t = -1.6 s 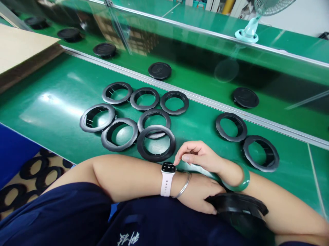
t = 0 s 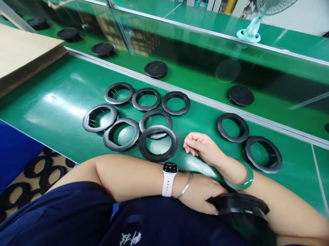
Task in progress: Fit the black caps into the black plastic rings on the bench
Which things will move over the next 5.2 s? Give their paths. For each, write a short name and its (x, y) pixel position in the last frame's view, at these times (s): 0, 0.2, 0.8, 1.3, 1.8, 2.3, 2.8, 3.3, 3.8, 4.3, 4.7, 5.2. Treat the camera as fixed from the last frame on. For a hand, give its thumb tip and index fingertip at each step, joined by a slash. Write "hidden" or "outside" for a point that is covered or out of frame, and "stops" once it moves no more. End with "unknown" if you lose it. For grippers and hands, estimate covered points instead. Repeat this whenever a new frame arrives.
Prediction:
black plastic ring: (240, 212) (240, 212) (241, 212) (236, 230) (239, 220) (226, 181) (231, 182) (223, 168) (215, 155) (216, 157) stops
black ribbed cap: hidden (328, 126) (328, 126) (328, 126) (328, 126) (328, 126) (304, 122) (284, 124) (224, 157) (223, 159) (220, 160) (220, 161)
left hand: (220, 218)/(223, 208) (220, 217)/(223, 208) (219, 217)/(224, 207) (214, 208)/(223, 216) (212, 207)/(220, 213) (212, 189)/(220, 187) (218, 197)/(224, 187) (221, 182)/(218, 159) (217, 173)/(208, 153) (217, 175)/(209, 155) (215, 175)/(209, 156) (216, 176)/(209, 157)
right hand: (185, 140)/(186, 148) (185, 140)/(186, 148) (184, 141)/(185, 148) (184, 141)/(185, 148) (185, 144)/(185, 148) outside (318, 113)/(313, 119) (292, 124)/(291, 124) (233, 165)/(228, 161) (235, 166)/(227, 162) (232, 167)/(224, 166) (232, 167)/(224, 167)

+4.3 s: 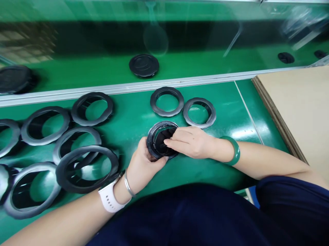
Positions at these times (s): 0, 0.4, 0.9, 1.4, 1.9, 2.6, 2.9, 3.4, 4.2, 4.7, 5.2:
black plastic ring: (164, 141) (164, 141) (166, 141) (167, 142) (168, 143) (169, 143) (169, 138) (169, 148) (152, 162) (176, 58) (107, 65)
black ribbed cap: (164, 141) (165, 142) (166, 142) (167, 144) (167, 144) (168, 144) (167, 140) (169, 149) (156, 162) (176, 57) (105, 64)
left hand: (169, 157)/(157, 143) (169, 158)/(159, 144) (170, 158)/(159, 145) (169, 161)/(160, 147) (169, 162)/(161, 147) (170, 160)/(161, 144) (170, 157)/(158, 141) (172, 162)/(160, 140) (168, 155)/(163, 142) (180, 195)/(190, 183) (181, 214)/(196, 192)
right hand: (173, 142)/(167, 143) (173, 144)/(170, 146) (173, 143)/(172, 147) (173, 147)/(173, 149) (175, 148)/(173, 150) (174, 147)/(165, 138) (174, 140)/(165, 129) (170, 138)/(172, 134) (171, 151)/(168, 137) (173, 79)/(176, 70) (132, 155)/(129, 155)

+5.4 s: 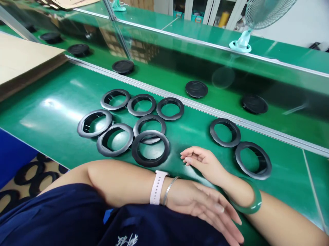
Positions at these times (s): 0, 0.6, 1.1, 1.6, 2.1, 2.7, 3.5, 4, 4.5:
left hand: (221, 211)/(237, 223) (208, 220)/(215, 222) (209, 219)/(216, 219) (208, 219)/(213, 223) (216, 207)/(226, 202) (213, 198)/(214, 194) outside/(228, 235) stops
right hand: (185, 159)/(182, 155) (183, 162)/(180, 161) (184, 163)/(180, 162) (184, 164)/(179, 162) (182, 208)/(165, 177) (173, 204)/(167, 169) (183, 188)/(177, 177) (184, 158)/(184, 160) (181, 165)/(183, 166)

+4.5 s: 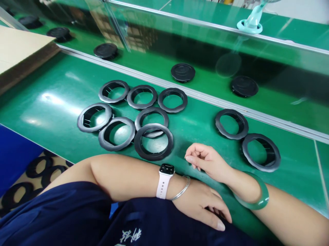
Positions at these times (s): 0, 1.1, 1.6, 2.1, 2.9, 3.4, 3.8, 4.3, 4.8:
left hand: (232, 243)/(232, 224) (224, 231)/(231, 223) (218, 226)/(230, 226) (220, 227)/(232, 226) (222, 229)/(232, 225) (223, 228)/(231, 224) (222, 227)/(231, 221) (221, 226)/(230, 220) (223, 224)/(231, 219)
right hand: (186, 159)/(188, 160) (191, 181)/(191, 177) (209, 195)/(204, 186) (209, 197)/(203, 187) (193, 176)/(193, 171) (191, 190)/(180, 173) (192, 159)/(188, 156) (195, 155)/(197, 154) (195, 163)/(198, 163)

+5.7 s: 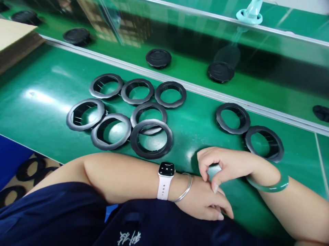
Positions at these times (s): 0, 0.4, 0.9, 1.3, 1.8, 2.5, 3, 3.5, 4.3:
right hand: (217, 200)/(207, 183) (213, 194)/(206, 183) (195, 183)/(189, 171) (192, 192)/(187, 183) (191, 170)/(196, 171) (201, 199)/(199, 181) (198, 193)/(198, 181) (190, 200)/(192, 188) (191, 203)/(191, 186)

